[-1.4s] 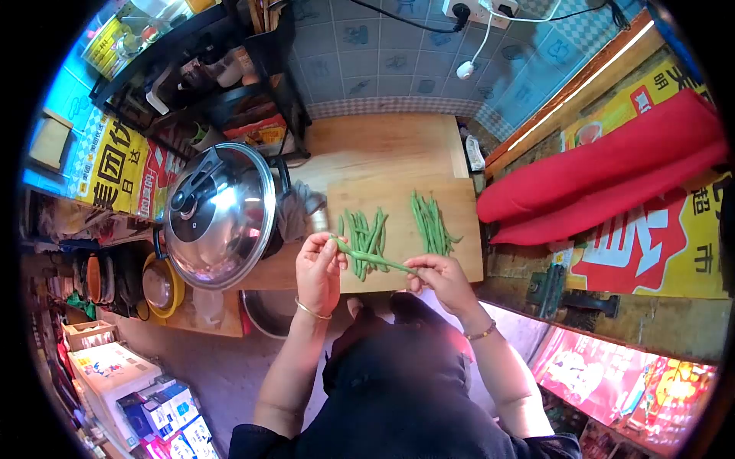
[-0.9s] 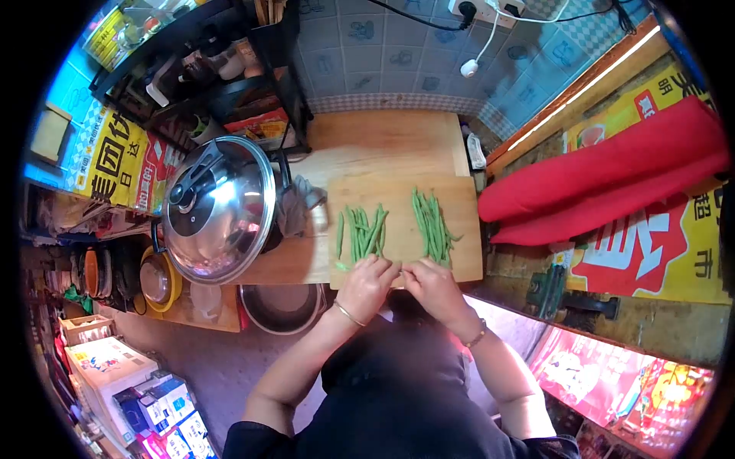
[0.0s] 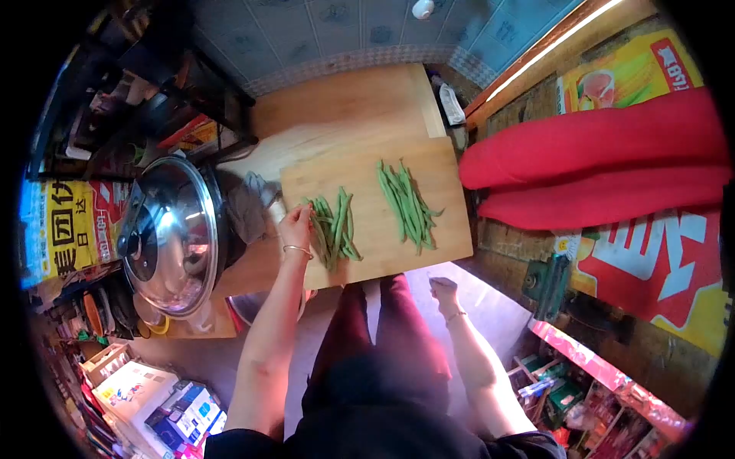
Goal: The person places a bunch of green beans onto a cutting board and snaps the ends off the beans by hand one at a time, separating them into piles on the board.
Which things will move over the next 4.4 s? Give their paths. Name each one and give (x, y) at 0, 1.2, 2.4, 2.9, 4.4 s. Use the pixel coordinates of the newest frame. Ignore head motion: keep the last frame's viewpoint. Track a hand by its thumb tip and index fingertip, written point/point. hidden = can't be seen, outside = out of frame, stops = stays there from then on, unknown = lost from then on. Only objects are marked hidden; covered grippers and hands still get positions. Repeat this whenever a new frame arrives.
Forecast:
green bean: hidden (355, 237) (269, 272) (292, 271) (316, 221)
left hand: (307, 205)/(312, 207) (356, 237)/(359, 244) (212, 257)/(215, 247) (223, 256)/(228, 244) (309, 195)/(305, 192)
right hand: (431, 283)/(429, 280) (392, 266)/(389, 257) (426, 272)/(422, 267) (360, 285)/(352, 277) (425, 266)/(426, 260)

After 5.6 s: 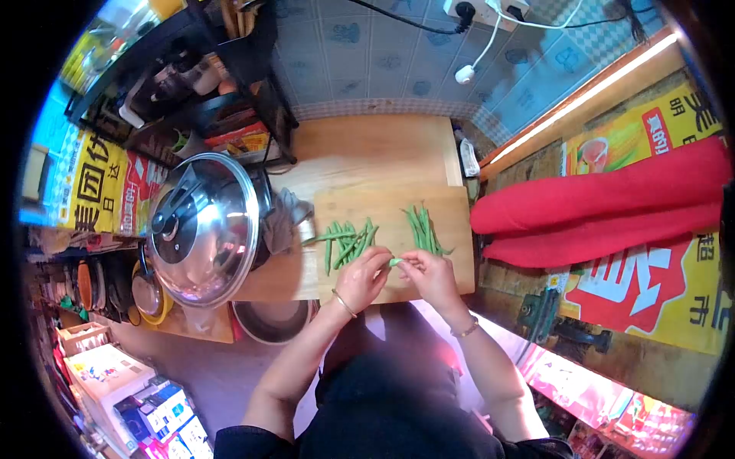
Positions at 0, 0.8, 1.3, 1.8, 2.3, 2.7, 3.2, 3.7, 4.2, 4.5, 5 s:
green bean: (354, 239) (334, 251) (323, 275) (361, 291) (357, 294) (337, 243) (324, 245) stops
green bean: hidden hidden hidden hidden hidden hidden hidden hidden hidden (431, 238) (376, 274)
left hand: (388, 266)/(390, 254) (367, 294)/(366, 285) (272, 257)/(280, 247) (350, 294)/(345, 275) (347, 277)/(353, 273) (316, 213)/(322, 212) (332, 243)/(325, 226) (359, 255)/(346, 242) (359, 262)/(346, 245) (389, 251)/(385, 236) (401, 282)/(409, 268)
right hand: (401, 264)/(401, 259) (389, 294)/(389, 293) (426, 299)/(418, 290) (392, 306)/(391, 299) (387, 306)/(385, 304) (438, 324)/(435, 323) (448, 296)/(447, 296) (409, 234)/(412, 233) (433, 230)/(441, 224) (428, 242)/(430, 235) (419, 279)/(421, 272)

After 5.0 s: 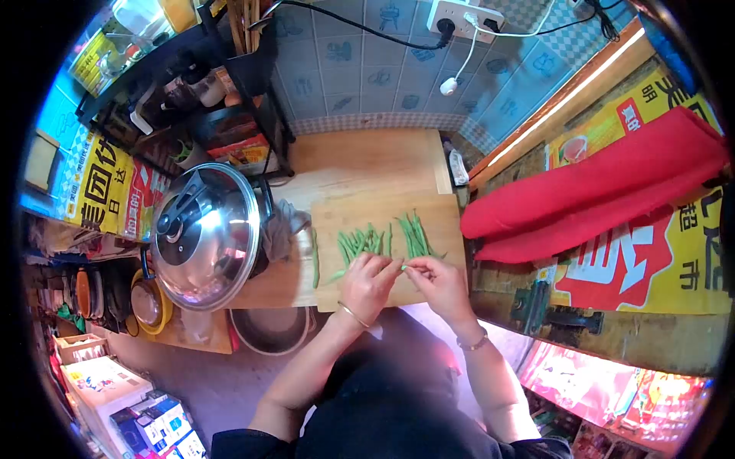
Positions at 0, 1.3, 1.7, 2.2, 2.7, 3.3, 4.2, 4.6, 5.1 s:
green bean: (370, 267) (329, 263) (360, 297) (365, 278) (346, 289) (376, 294) (343, 253) (326, 250) (326, 250)
left hand: (393, 275)/(400, 261) (272, 248)/(279, 233) (374, 304)/(382, 291) (315, 262)/(319, 255) (315, 263)/(319, 260) (383, 297)/(382, 291) (342, 225)/(341, 225) (402, 236)/(405, 222) (434, 259)/(441, 255)
right hand: (409, 271)/(411, 265) (397, 294)/(388, 291) (391, 303)/(389, 299) (409, 300)/(407, 301) (435, 314)/(430, 311) (393, 291)/(396, 282) (429, 297)/(426, 298) (436, 304)/(435, 302) (442, 307)/(438, 305)

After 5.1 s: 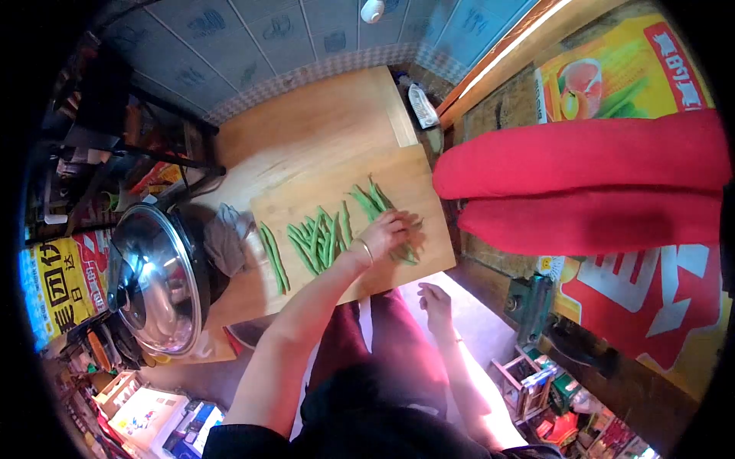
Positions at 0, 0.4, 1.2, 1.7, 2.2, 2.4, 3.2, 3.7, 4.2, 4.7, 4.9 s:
green bean: (402, 238) (377, 278) (309, 318) (327, 337) (287, 338) (299, 335) (305, 343) (298, 358) (268, 292) hidden hidden
left hand: (402, 241)/(411, 235) (384, 285)/(391, 274) (258, 300)/(243, 287) (339, 347)/(342, 336) (237, 326)/(244, 312) (242, 324)/(250, 312) (342, 351)/(341, 346) (330, 345)/(332, 341) (249, 269)/(254, 267) (291, 255)/(284, 247) (310, 257)/(307, 248)
right hand: (424, 289)/(420, 286) (410, 281)/(412, 266) (348, 336)/(345, 336) (353, 345)/(360, 341) (386, 316)/(374, 308) (363, 330)/(353, 315) (354, 352)/(354, 345) (341, 346)/(342, 340) (380, 310)/(378, 309) (394, 230)/(399, 226) (391, 230)/(395, 228)

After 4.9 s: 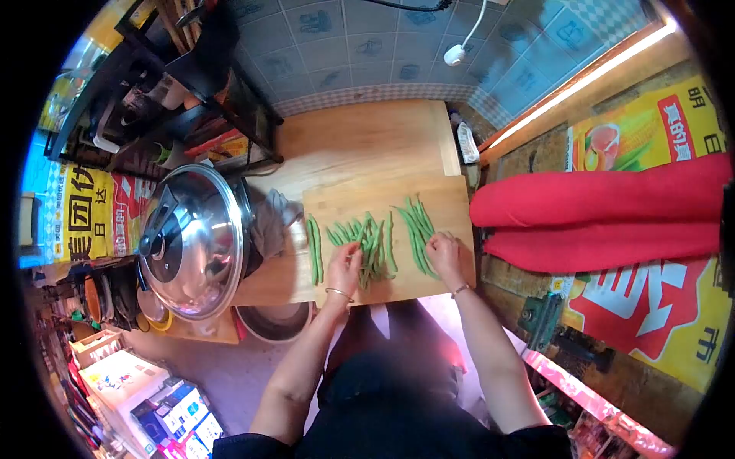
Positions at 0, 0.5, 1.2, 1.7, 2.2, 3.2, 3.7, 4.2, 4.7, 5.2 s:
green bean: hidden (437, 223) (412, 289) (383, 327) (375, 337) (325, 285) (375, 308) (392, 310) (387, 317) (321, 275)
left hand: (359, 252)/(356, 244) (389, 258)/(388, 254) (400, 321)/(408, 301) (377, 360)/(385, 352) (367, 344)/(372, 337) (297, 278)/(308, 263) (350, 290)/(359, 285) (373, 303)/(367, 285) (390, 326)/(396, 318) (314, 260)/(318, 257)
right hand: (430, 244)/(433, 243) (427, 238)/(432, 233) (433, 331)/(432, 320) (406, 347)/(390, 331) (389, 348)/(389, 339) (453, 328)/(450, 325) (435, 293)/(430, 292) (407, 328)/(406, 317) (404, 324)/(406, 318) (421, 321)/(419, 317)

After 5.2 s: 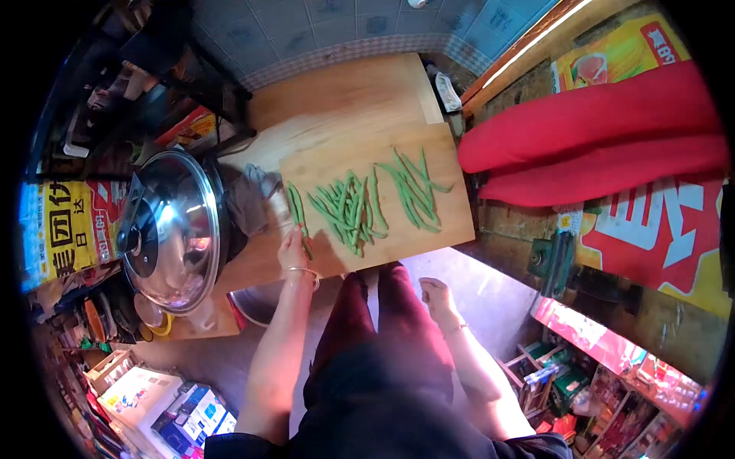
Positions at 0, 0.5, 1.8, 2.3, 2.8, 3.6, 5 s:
green bean: hidden (425, 213) (408, 224) (308, 254) (324, 257) (313, 250) (317, 211)
left hand: (296, 228)/(301, 224) (321, 223)/(312, 214) (365, 258)/(369, 242) (215, 266)/(219, 247) (230, 271)/(240, 254) (368, 285)/(372, 273) (302, 186)/(306, 184)
right hand: (420, 282)/(418, 277) (441, 234)/(445, 226) (434, 244)/(433, 244) (500, 224)/(499, 221) (401, 265)/(389, 253) (386, 285)/(389, 280) (435, 257)/(440, 248)

